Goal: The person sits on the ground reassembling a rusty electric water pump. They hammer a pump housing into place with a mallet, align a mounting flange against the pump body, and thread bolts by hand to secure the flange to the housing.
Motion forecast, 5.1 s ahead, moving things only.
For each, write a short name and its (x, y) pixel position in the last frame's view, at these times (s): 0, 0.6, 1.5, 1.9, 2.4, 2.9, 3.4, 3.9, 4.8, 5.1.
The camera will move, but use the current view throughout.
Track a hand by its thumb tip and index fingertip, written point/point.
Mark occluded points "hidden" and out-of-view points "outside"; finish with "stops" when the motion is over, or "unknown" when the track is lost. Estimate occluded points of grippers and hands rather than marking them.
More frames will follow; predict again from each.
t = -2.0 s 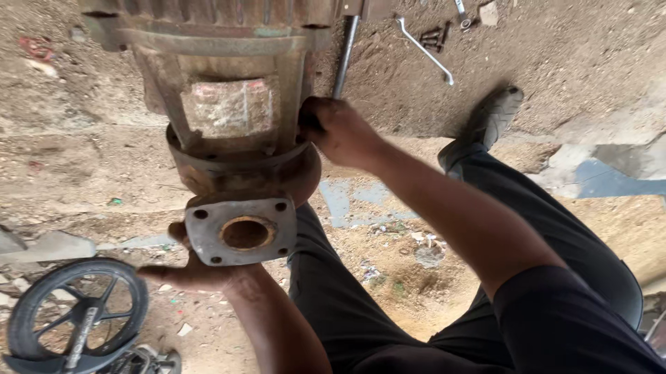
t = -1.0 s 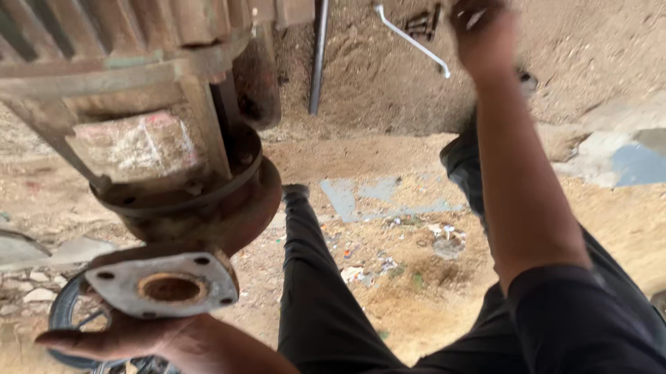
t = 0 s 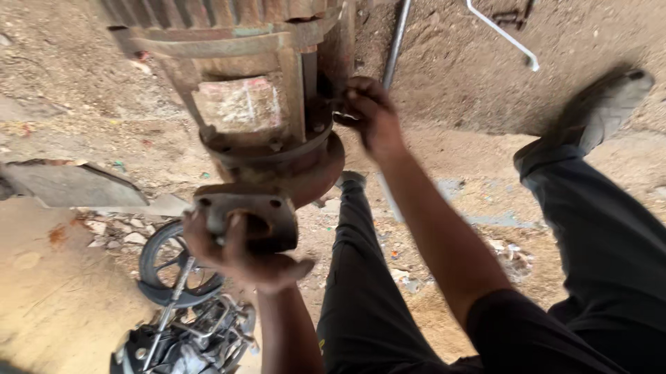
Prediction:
rusty bolt: (339, 112) hidden hidden (329, 90) (340, 85) (332, 91) hidden hidden hidden hidden
left hand: (287, 251)/(235, 222) (290, 200)/(258, 184) (294, 224)/(289, 212) (300, 225)/(296, 201) (295, 210)/(301, 187) (293, 217)/(298, 197) (287, 230)/(291, 204) (294, 233)/(289, 207) stops
right hand: (357, 97)/(353, 86) (333, 77)/(327, 70) (334, 86)/(333, 76) (353, 84)/(344, 75) (344, 92)/(340, 84) (328, 90)/(322, 84) (326, 98)/(345, 89) (326, 100)/(344, 90) (317, 103)/(314, 91) (323, 100)/(317, 84)

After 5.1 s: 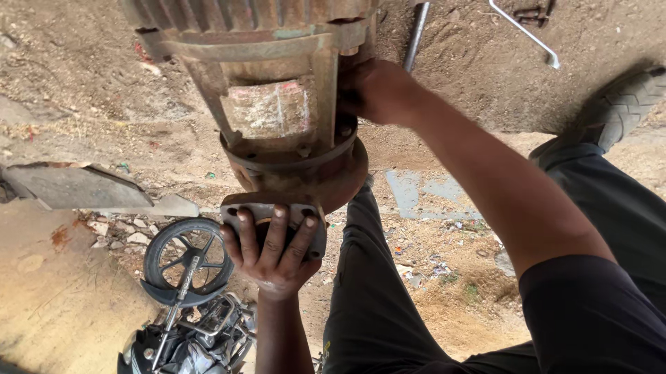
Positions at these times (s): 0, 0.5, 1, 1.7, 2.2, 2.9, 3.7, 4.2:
rusty bolt: (529, 12) (529, 12) (529, 12) hidden hidden hidden (301, 97) (289, 138)
left hand: (315, 239)/(313, 215) (315, 238)/(313, 216) (323, 245)/(313, 216) (325, 252)/(306, 217) (321, 265)/(298, 225) (319, 245)/(306, 222) (352, 217)/(351, 190) (350, 230)/(354, 205)
right hand: (340, 104)/(334, 87) (341, 102)/(334, 85) (339, 110)/(341, 101) (337, 109)/(341, 100) (534, 15)/(533, 8) (538, 19)/outside (307, 86)/(281, 94) (307, 137)/(276, 128)

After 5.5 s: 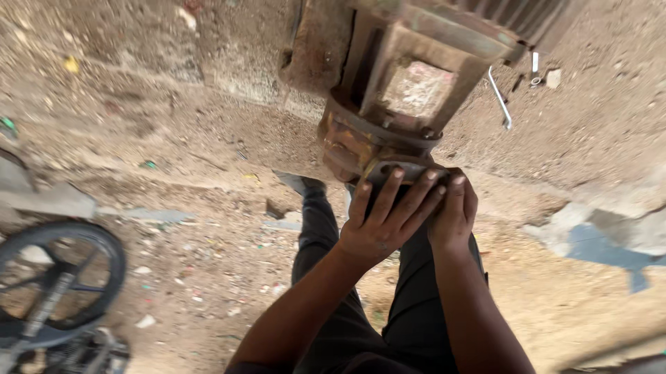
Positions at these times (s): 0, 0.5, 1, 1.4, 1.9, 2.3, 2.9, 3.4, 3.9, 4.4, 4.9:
rusty bolt: (387, 123) (365, 105) (352, 102) stops
left hand: (428, 205)/(440, 179) (375, 124)/(348, 110) (358, 115)/(343, 110) (357, 113)/(338, 104) (355, 108)/(340, 101) (352, 111)/(336, 100) (352, 112)/(336, 102) (350, 115)/(333, 108) (357, 116)/(338, 109) (352, 118)/(335, 111) (358, 117)/(339, 109)
right hand: (463, 174)/(439, 177) (419, 169)/(407, 160) (414, 165)/(405, 155) (417, 164)/(409, 149) (417, 162)/(407, 150) (414, 163)/(407, 150) (413, 163)/(406, 153) (410, 164)/(405, 151) (413, 165)/(404, 157) stops

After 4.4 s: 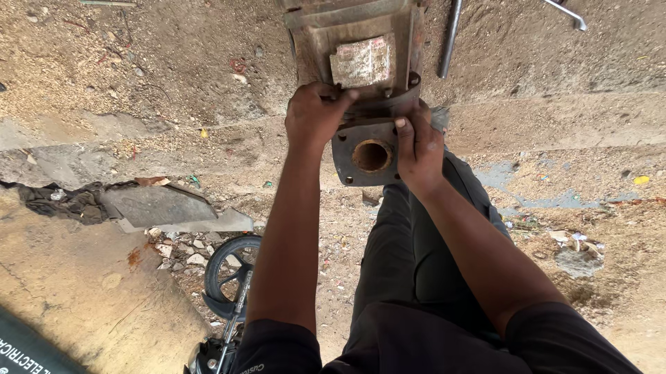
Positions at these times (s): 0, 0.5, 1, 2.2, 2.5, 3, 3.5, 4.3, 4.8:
left hand: (350, 98)/(339, 97) (352, 95)/(341, 95) (348, 98)/(340, 96) (348, 96)/(342, 94) (351, 97)/(343, 95) (351, 101)/(338, 102) (351, 97)/(344, 96) (348, 100)/(338, 94) (328, 182)/(342, 184)
right hand: (404, 117)/(398, 113) (404, 119)/(398, 114) (403, 119)/(396, 116) (404, 120)/(400, 118) (404, 120)/(399, 119) (403, 120)/(398, 119) (405, 121)/(399, 118) (402, 123)/(400, 118) (418, 129)/(418, 124)

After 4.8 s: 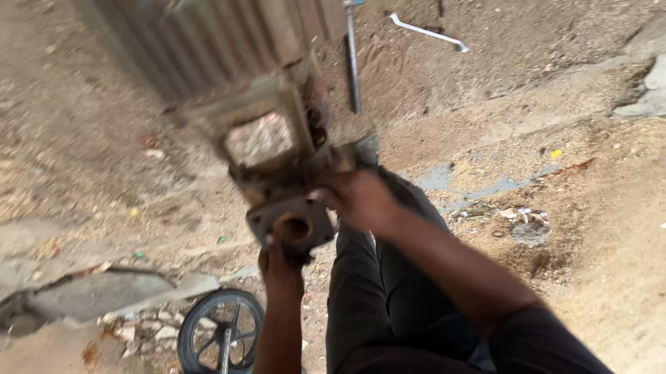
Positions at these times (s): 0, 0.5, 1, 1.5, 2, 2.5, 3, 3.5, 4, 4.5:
rusty bolt: (434, 29) (439, 29) (410, 60) (359, 111) (200, 176) (238, 167) (245, 158) (251, 148) (227, 161) (227, 161)
left hand: (269, 240)/(285, 235) (262, 281)/(274, 266) (309, 264)/(310, 251) (313, 220)/(321, 212) (307, 216)/(317, 202) (308, 223)/(312, 210) (312, 226)/(317, 218) (313, 226)/(318, 219) (311, 224)/(317, 214) (324, 222)/(324, 204)
right hand: (338, 174)/(338, 168) (445, 29)/(454, 22) (448, 14)/(455, 13) (379, 93)/(378, 85) (235, 155)/(212, 152) (254, 147)/(256, 146) (261, 143)/(250, 145) (266, 140)/(269, 131) (243, 161)/(228, 145) (351, 182)/(356, 171)

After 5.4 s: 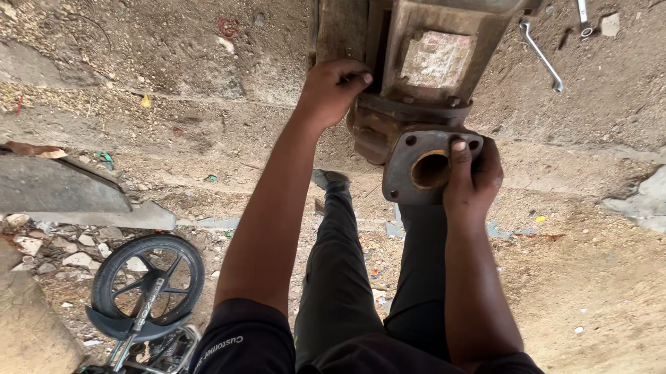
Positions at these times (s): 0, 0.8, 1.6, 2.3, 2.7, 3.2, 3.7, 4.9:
left hand: (372, 79)/(368, 72) (376, 77)/(371, 56) (375, 77)/(365, 51) (376, 85)/(364, 55) (372, 80)/(363, 54) (375, 83)/(367, 57) (376, 81)/(372, 51) (379, 85)/(376, 81)

